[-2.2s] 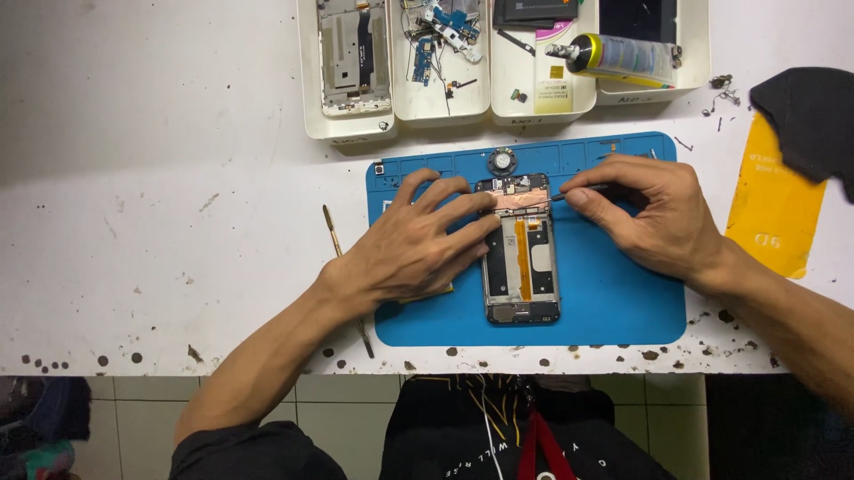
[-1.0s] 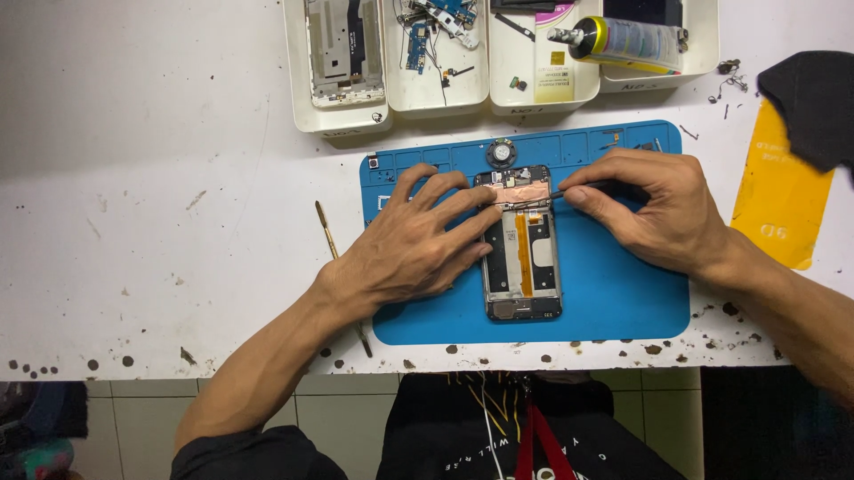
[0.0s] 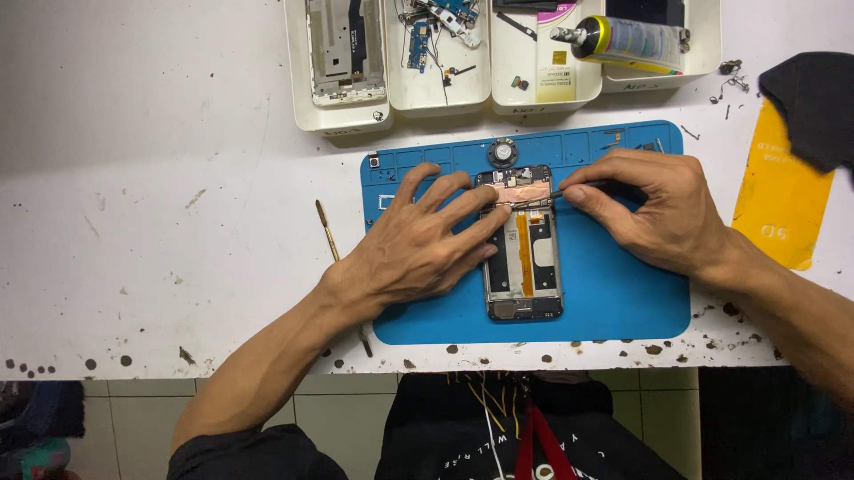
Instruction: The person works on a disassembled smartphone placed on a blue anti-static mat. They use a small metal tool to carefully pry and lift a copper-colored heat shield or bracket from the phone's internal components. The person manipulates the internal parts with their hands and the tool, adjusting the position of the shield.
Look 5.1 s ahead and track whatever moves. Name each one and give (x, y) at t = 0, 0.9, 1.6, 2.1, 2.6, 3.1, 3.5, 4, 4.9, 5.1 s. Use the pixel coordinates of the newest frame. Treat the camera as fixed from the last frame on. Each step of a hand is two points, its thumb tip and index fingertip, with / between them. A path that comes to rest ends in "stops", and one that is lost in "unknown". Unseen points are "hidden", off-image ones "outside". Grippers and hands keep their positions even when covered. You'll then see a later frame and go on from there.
black metal tweezers: (568, 191) (572, 186) (581, 170) (559, 175) (562, 174) (558, 176) (556, 173) (575, 158) (556, 187) (553, 190)
right hand: (568, 195)/(565, 181) (567, 187)/(568, 176) (578, 180)/(569, 163) (550, 172)/(543, 165) (561, 171)/(547, 167) (564, 168)/(547, 168) (558, 169)/(541, 162) (566, 162)/(554, 148) (539, 193)/(532, 185) (536, 195)/(528, 184)

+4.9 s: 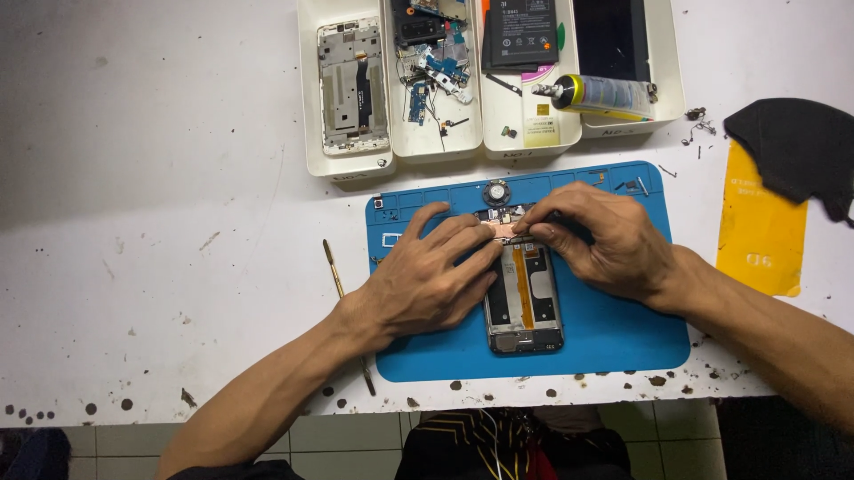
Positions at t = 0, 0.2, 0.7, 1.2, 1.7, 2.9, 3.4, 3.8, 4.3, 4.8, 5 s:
left hand: (491, 274)/(502, 248) (491, 275)/(503, 247) (491, 273)/(502, 246) (491, 274)/(502, 248) (492, 273)/(503, 247) (494, 277)/(492, 270) stops
right hand: (533, 226)/(525, 219) (530, 227)/(521, 218) (526, 231)/(520, 222) (527, 229)/(519, 221) (514, 250)/(504, 242) (519, 242)/(502, 241) (518, 241)/(502, 242) (521, 240)/(505, 244) (516, 242)/(507, 241) (515, 240)/(497, 238) (522, 239)/(503, 234)

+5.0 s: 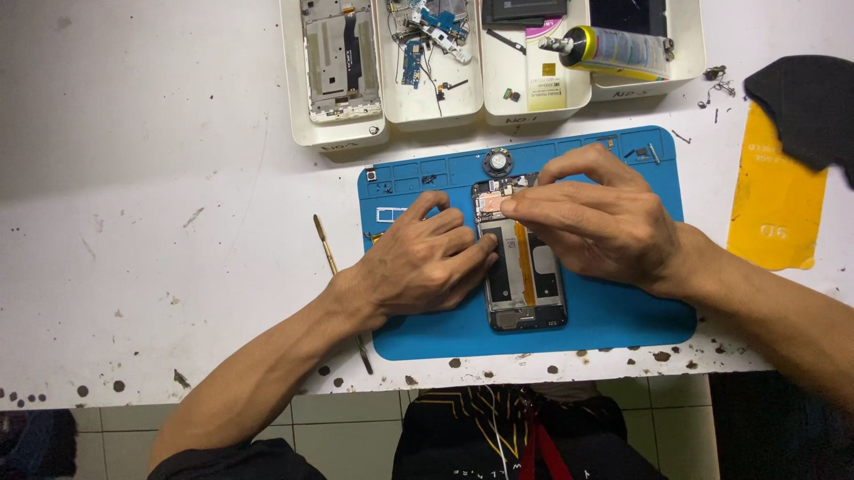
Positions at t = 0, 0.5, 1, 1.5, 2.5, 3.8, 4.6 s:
left hand: (495, 254)/(492, 241) (495, 253)/(488, 241) (495, 254)/(490, 239) (495, 255)/(485, 245) (494, 258)/(488, 242) (493, 255)/(486, 243) (428, 188)/(427, 177)
right hand: (525, 211)/(505, 206) (515, 215)/(512, 199) (525, 215)/(504, 202) (524, 213)/(504, 205) (523, 218)/(500, 208) (515, 222)/(505, 204) (546, 186)/(551, 164)

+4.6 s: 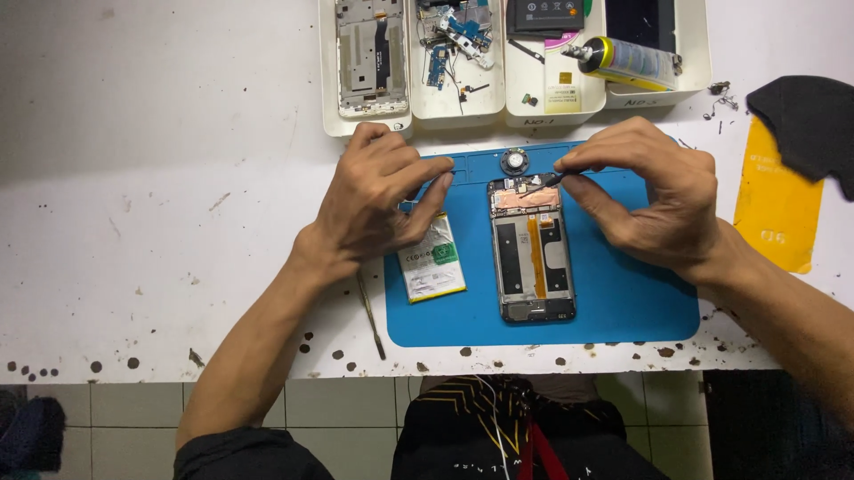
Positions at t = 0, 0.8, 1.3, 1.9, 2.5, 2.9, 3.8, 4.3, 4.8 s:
black metal tweezers: (555, 179) (544, 186) (549, 170) (549, 157) (535, 150) (532, 150) (529, 152) (494, 179) (490, 177)
left hand: (452, 180)/(452, 170) (479, 207)/(477, 199) (391, 183)/(389, 177) (386, 174)/(389, 160) (392, 172)/(391, 158) (391, 171)/(390, 160) (387, 169)/(383, 161) stops
right hand: (564, 181)/(570, 160) (559, 197)/(565, 173) (563, 169)/(568, 153) (558, 162)/(563, 152) (542, 190)/(529, 172) (536, 204)/(524, 185) (555, 182)/(535, 169) (488, 192)/(478, 172) (485, 190)/(476, 172)

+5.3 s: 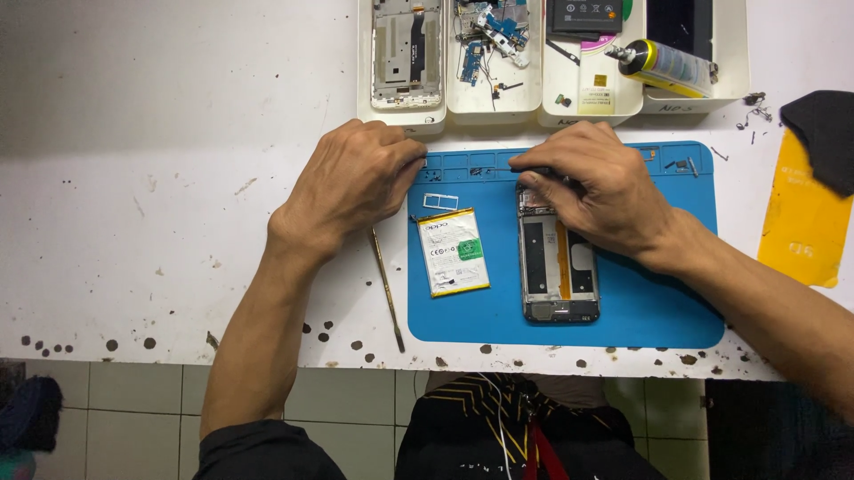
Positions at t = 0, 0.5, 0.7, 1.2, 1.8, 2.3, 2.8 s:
black metal tweezers: (530, 168) (537, 158) (541, 153) (540, 153) (599, 168) (603, 183) (603, 189)
left hand: (419, 161)/(413, 160) (470, 185)/(464, 160) (484, 192)/(481, 167) (486, 185)/(489, 176) (480, 181)/(475, 171) (500, 203)/(502, 187) (512, 210)/(515, 199)
right hand: (522, 181)/(515, 164) (543, 160)/(530, 147) (551, 150)/(535, 143) (550, 150)/(533, 144) (607, 174)/(592, 159) (613, 187)/(604, 173) (609, 189)/(600, 179)

